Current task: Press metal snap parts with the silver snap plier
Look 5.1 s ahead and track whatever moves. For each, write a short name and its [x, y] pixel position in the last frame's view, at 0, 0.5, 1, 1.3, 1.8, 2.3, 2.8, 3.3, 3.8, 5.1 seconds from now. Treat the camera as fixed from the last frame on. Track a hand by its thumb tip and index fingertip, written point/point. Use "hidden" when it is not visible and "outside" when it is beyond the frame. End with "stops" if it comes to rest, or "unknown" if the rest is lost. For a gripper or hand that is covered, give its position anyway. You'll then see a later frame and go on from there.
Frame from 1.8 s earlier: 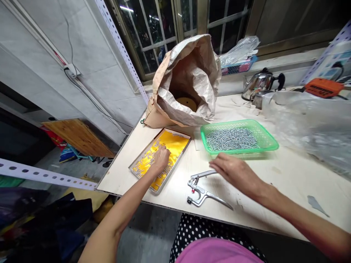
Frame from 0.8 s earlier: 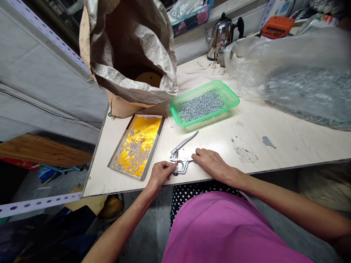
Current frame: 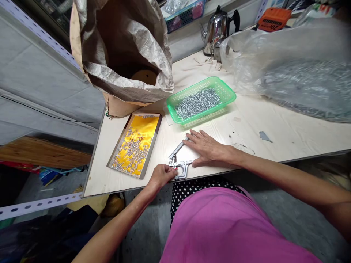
silver snap plier: [183, 160] [183, 161] [187, 159] [189, 157] [189, 153] [177, 154] [180, 144] [177, 147] [178, 157] [179, 152]
left hand: [179, 170]/[174, 178] [178, 171]/[173, 179] [190, 164]/[190, 147] [193, 160]/[189, 149] [191, 153]/[187, 151] [203, 170]/[201, 159] [202, 172]/[201, 164] [200, 173]/[201, 165] [144, 143]/[147, 144] [173, 161]/[172, 165]
right hand: [194, 166]/[184, 142] [193, 163]/[189, 148] [195, 164]/[190, 148] [195, 157]/[193, 148] [195, 150]/[195, 150] [195, 137]/[196, 138] [169, 167]/[172, 166] [164, 172]/[161, 175] [178, 106]/[175, 103] [194, 157]/[193, 158]

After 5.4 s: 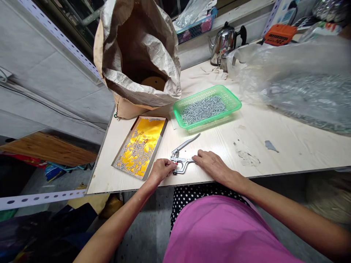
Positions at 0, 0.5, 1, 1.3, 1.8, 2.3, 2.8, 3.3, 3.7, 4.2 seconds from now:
silver snap plier: [184, 156] [184, 157] [184, 162] [184, 162] [188, 166] [189, 158] [180, 153] [176, 162] [179, 151] [179, 166]
left hand: [178, 164]/[174, 170] [179, 167]/[172, 174] [182, 173]/[172, 180] [182, 173]/[172, 181] [193, 172]/[191, 155] [192, 158]/[189, 155] [196, 166]/[195, 155] [206, 177]/[202, 164] [195, 176]/[200, 165] [197, 176]/[201, 166]
right hand: [198, 161]/[197, 163] [199, 161]/[197, 163] [196, 169]/[186, 145] [195, 166]/[188, 150] [193, 168]/[184, 152] [195, 153]/[195, 154] [194, 153]/[194, 146] [178, 154]/[178, 155] [171, 169]/[173, 172] [173, 168]/[175, 172]

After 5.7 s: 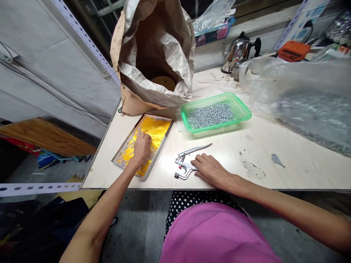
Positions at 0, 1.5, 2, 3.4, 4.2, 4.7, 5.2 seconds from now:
silver snap plier: [188, 163] [205, 155] [193, 158] [187, 159] [185, 166] stops
left hand: [150, 139]/[152, 140] [167, 169]/[170, 171] [175, 169]/[173, 170] [181, 170]/[178, 173] [185, 179]/[179, 183] [183, 180]/[179, 183] [189, 177]/[186, 164]
right hand: [195, 170]/[193, 168] [215, 162]/[215, 161] [206, 162]/[204, 164] [197, 162]/[195, 164] [194, 172]/[189, 151] [195, 173]/[190, 151] [194, 171]/[193, 159]

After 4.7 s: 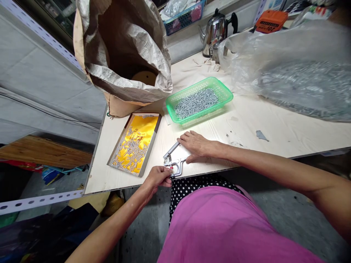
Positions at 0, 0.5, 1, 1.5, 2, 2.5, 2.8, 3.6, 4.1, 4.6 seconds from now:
silver snap plier: [177, 157] [178, 156] [182, 151] [180, 148] [172, 156] [173, 147] [170, 155] [176, 154] stops
left hand: [176, 170]/[172, 174] [180, 167]/[176, 155] [184, 156]/[182, 146] [182, 152]/[178, 142] [197, 165]/[199, 159] [199, 170]/[198, 160] [175, 166]/[179, 162] [142, 137]/[144, 139] [170, 161]/[168, 165] [172, 164]/[167, 168]
right hand: [187, 163]/[180, 143] [186, 160]/[183, 149] [188, 153]/[186, 147] [185, 151]/[184, 141] [183, 136]/[184, 137] [161, 167]/[164, 166] [158, 126]/[158, 129] [186, 159]/[187, 161] [187, 157]/[187, 159] [188, 157]/[188, 160]

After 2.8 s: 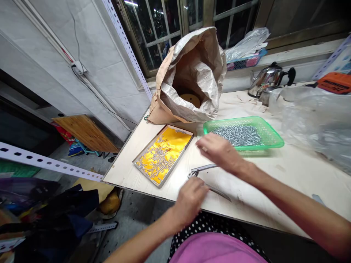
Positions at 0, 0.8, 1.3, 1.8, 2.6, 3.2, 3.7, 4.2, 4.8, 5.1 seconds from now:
silver snap plier: [203, 178] [204, 178] [204, 178] [205, 179] [203, 185] [210, 186] [212, 180] [203, 179] [206, 170] [204, 181]
left hand: [206, 192]/[210, 189] [175, 148]/[175, 150] [198, 183]/[192, 187] [198, 187]/[191, 189] [199, 198]/[190, 198] [210, 195]/[213, 175] [214, 182]/[210, 179] [231, 205]/[229, 191] [228, 232]/[225, 225] [166, 147]/[166, 150]
right hand: [201, 145]/[199, 148] [214, 188]/[215, 191] [216, 187]/[215, 189] [218, 188]/[215, 191] [213, 195]/[211, 171] [216, 196]/[214, 177] [218, 179]/[218, 180] [223, 166]/[222, 166] [189, 187]/[191, 188] [213, 137]/[210, 139]

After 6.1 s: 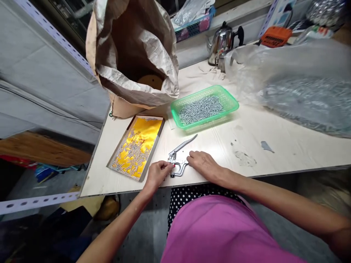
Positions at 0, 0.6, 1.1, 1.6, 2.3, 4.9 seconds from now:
silver snap plier: [180, 159] [181, 159] [181, 164] [180, 166] [181, 167] hidden
left hand: [174, 164]/[172, 168] [174, 168]/[173, 173] [176, 174]/[173, 179] [176, 176]/[173, 181] [172, 174]/[170, 181] unknown
right hand: [192, 160]/[190, 163] [194, 161]/[191, 163] [193, 170]/[183, 147] [191, 168]/[184, 152] [190, 167]/[186, 157] unknown

